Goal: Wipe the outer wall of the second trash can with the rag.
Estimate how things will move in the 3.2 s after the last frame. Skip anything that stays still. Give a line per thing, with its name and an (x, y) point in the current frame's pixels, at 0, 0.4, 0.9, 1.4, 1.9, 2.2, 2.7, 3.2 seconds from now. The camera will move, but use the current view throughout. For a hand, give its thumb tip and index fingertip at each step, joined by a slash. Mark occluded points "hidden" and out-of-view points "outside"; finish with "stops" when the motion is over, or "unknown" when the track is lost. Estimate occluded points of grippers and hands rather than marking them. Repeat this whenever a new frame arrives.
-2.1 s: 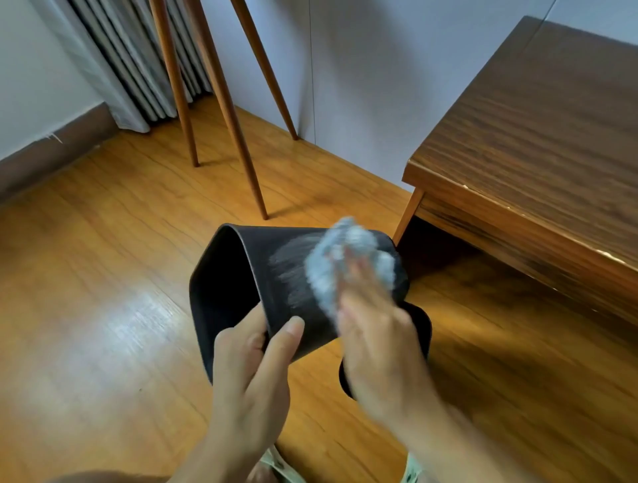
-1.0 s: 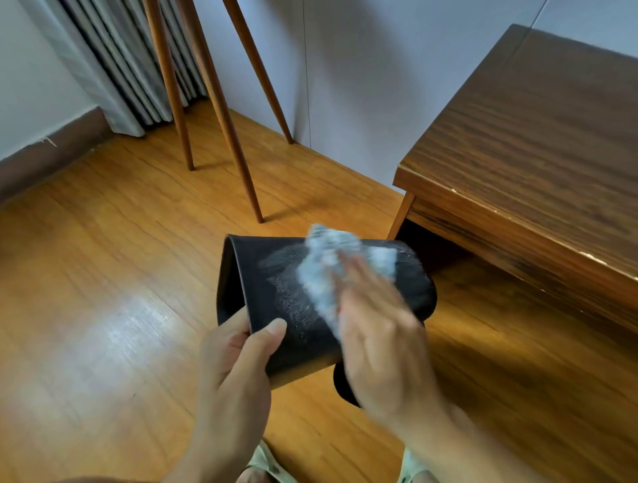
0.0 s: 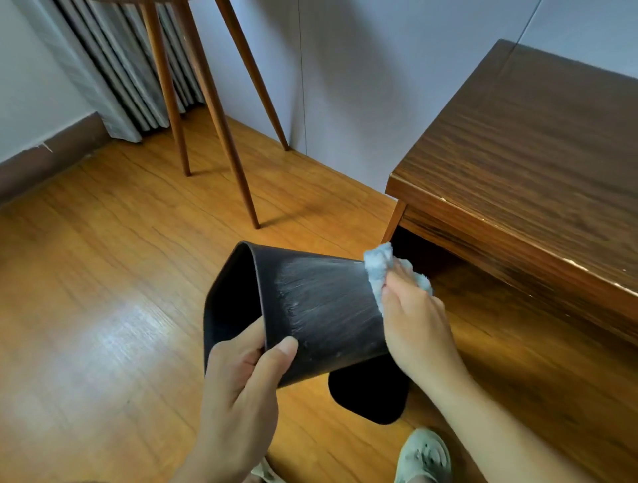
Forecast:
black trash can: (309, 313) (310, 316) (309, 302) (298, 308) (288, 319) (286, 322) (295, 318) (310, 313)
light blue striped rag: (389, 275) (383, 278) (426, 255) (396, 255) (367, 281) (322, 298) (353, 281) (370, 270)
left hand: (289, 338)/(310, 342) (285, 335)/(307, 331) (252, 304)/(276, 286) (253, 323)/(262, 292) (302, 333)/(302, 348) (301, 318)/(305, 342) (304, 336)/(297, 336) (320, 368)/(304, 391)
right hand: (390, 278)/(374, 256) (387, 279)/(361, 265) (428, 251)/(403, 246) (404, 261)/(402, 226) (380, 271)/(365, 246) (331, 299)/(313, 260) (362, 278)/(348, 248) (382, 262)/(357, 260)

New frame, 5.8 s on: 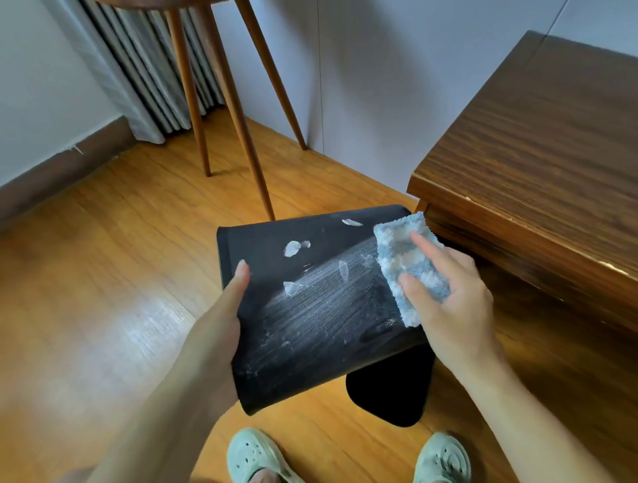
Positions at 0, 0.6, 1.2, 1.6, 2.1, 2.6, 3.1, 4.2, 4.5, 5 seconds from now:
black trash can: (321, 301) (332, 305) (347, 320) (342, 317) (353, 330) (360, 322) (343, 301) (350, 311) (344, 301) (321, 290)
light blue striped rag: (411, 267) (322, 280) (384, 257) (392, 252) (412, 263) (361, 275) (338, 314) (439, 262) (459, 262) (404, 241)
left hand: (243, 259)/(269, 270) (279, 293)/(263, 240) (286, 299)/(280, 246) (280, 303)/(273, 249) (292, 314)/(289, 257) (292, 308)/(289, 253) (264, 282)/(251, 232) (296, 308)/(269, 248) (288, 300)/(296, 275) (243, 276)/(289, 287)
right hand: (404, 272)/(412, 232) (298, 336)/(295, 281) (372, 277)/(368, 229) (383, 266)/(377, 219) (399, 273)/(396, 232) (343, 311)/(334, 259) (322, 363)/(307, 308) (439, 256)/(443, 223) (451, 271)/(464, 222) (392, 271)/(377, 230)

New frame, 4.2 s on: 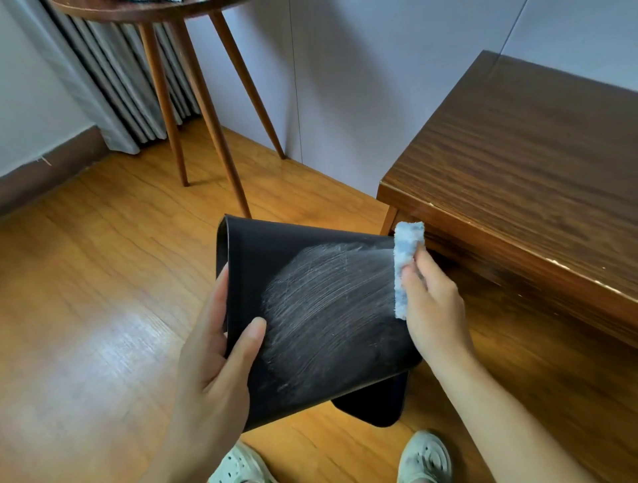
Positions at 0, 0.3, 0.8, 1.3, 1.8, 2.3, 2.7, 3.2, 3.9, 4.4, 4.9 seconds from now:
black trash can: (321, 314) (316, 304) (292, 294) (293, 311) (286, 308) (320, 316) (293, 319) (315, 317) (293, 294) (310, 300) (309, 305)
light blue striped rag: (407, 264) (423, 264) (371, 245) (367, 274) (331, 279) (288, 300) (339, 284) (302, 292) (418, 273) (311, 303) (303, 312)
left hand: (270, 313)/(241, 256) (259, 305)/(268, 281) (217, 284)/(261, 293) (274, 318)/(290, 291) (259, 309)/(279, 296) (250, 310)/(279, 335) (268, 323)/(289, 293) (273, 324)/(289, 295) (227, 294)/(246, 298) (238, 307)/(260, 336) (249, 307)/(275, 328)
right hand: (406, 259)/(409, 228) (417, 272)/(426, 226) (361, 274)/(347, 235) (364, 284)/(358, 245) (314, 310)/(306, 264) (271, 358)/(254, 312) (330, 314)/(318, 276) (288, 352)/(278, 299) (418, 283)/(419, 245) (323, 338)/(301, 294) (311, 335)/(292, 314)

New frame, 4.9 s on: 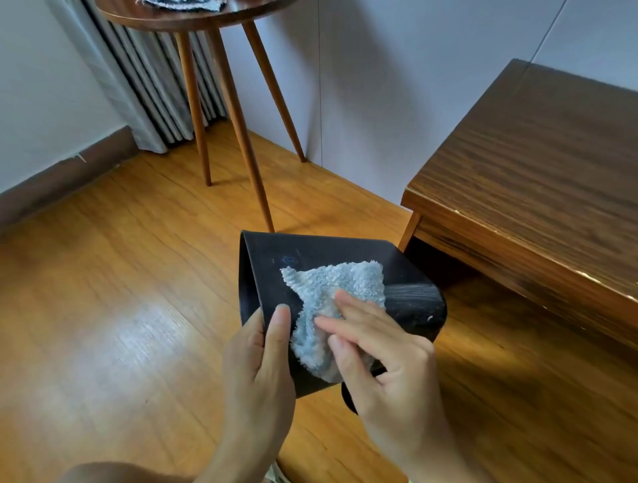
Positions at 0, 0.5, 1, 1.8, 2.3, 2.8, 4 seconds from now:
black trash can: (337, 304) (360, 327) (332, 287) (318, 312) (351, 338) (353, 338) (357, 325)
light blue striped rag: (331, 311) (321, 325) (303, 320) (386, 310) (347, 333) (356, 335) (481, 188)
left hand: (280, 302)/(303, 324) (291, 313)/(310, 324) (251, 295)/(244, 336) (264, 289)/(287, 296) (338, 320)/(332, 338) (302, 312)/(315, 349) (279, 298)/(315, 303)
right hand: (338, 333)/(320, 312) (324, 353)/(316, 310) (353, 309)/(364, 294) (428, 264)/(426, 269) (344, 301)/(342, 296) (393, 281)/(395, 275) (456, 227)/(457, 262)

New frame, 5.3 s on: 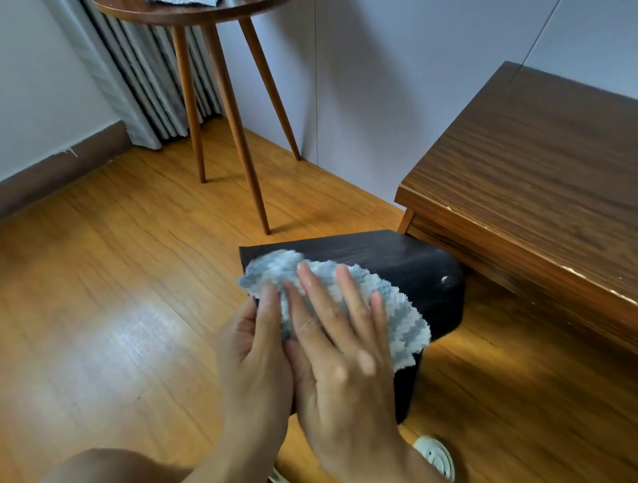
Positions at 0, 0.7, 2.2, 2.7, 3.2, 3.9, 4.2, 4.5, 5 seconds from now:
black trash can: (351, 304) (343, 294) hidden (348, 323) (329, 331) (331, 317) (339, 323) (325, 322) (326, 328)
light blue striped rag: (339, 307) (329, 294) (367, 335) (402, 313) (405, 284) (362, 310) (339, 314) (380, 307) (405, 316)
left hand: (271, 289)/(299, 318) (297, 320)/(319, 333) unknown
right hand: (299, 324)/(294, 275) (315, 298)/(296, 253) (352, 281)/(336, 250) (425, 287)/(412, 251) (390, 285)/(406, 237) (352, 280)/(351, 238) (338, 284)/(322, 243) (379, 279)/(364, 246) (413, 268)/(402, 245)

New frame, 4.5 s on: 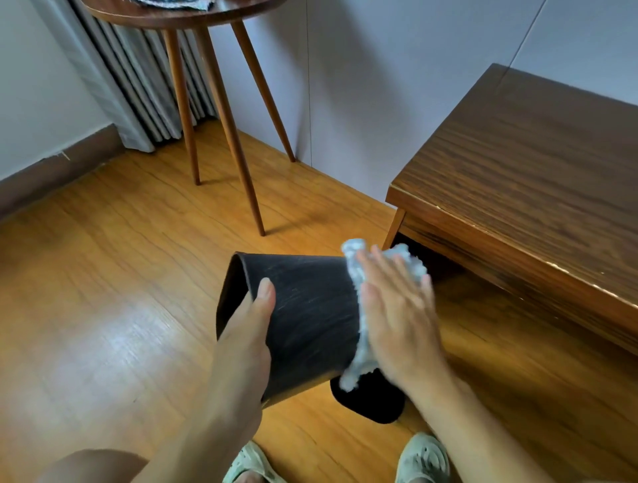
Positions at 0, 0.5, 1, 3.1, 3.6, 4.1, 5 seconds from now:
black trash can: (317, 319) (317, 324) (320, 327) (313, 342) (301, 337) (308, 329) (332, 342)
light blue striped rag: (371, 304) (397, 313) (400, 321) (420, 268) (413, 260) (410, 272) (451, 243)
left hand: (265, 270)/(298, 276) (248, 271)/(275, 288) (282, 295)/(230, 214) (189, 262)/(186, 232) (190, 265)/(203, 255) (206, 251)/(236, 254) (254, 287)/(252, 282)
right hand: (370, 277)/(356, 244) (403, 266)/(393, 243) (413, 271)/(403, 260) (432, 266)/(411, 260) (408, 291)/(400, 252) (402, 281)/(400, 267) (455, 252)/(453, 230)

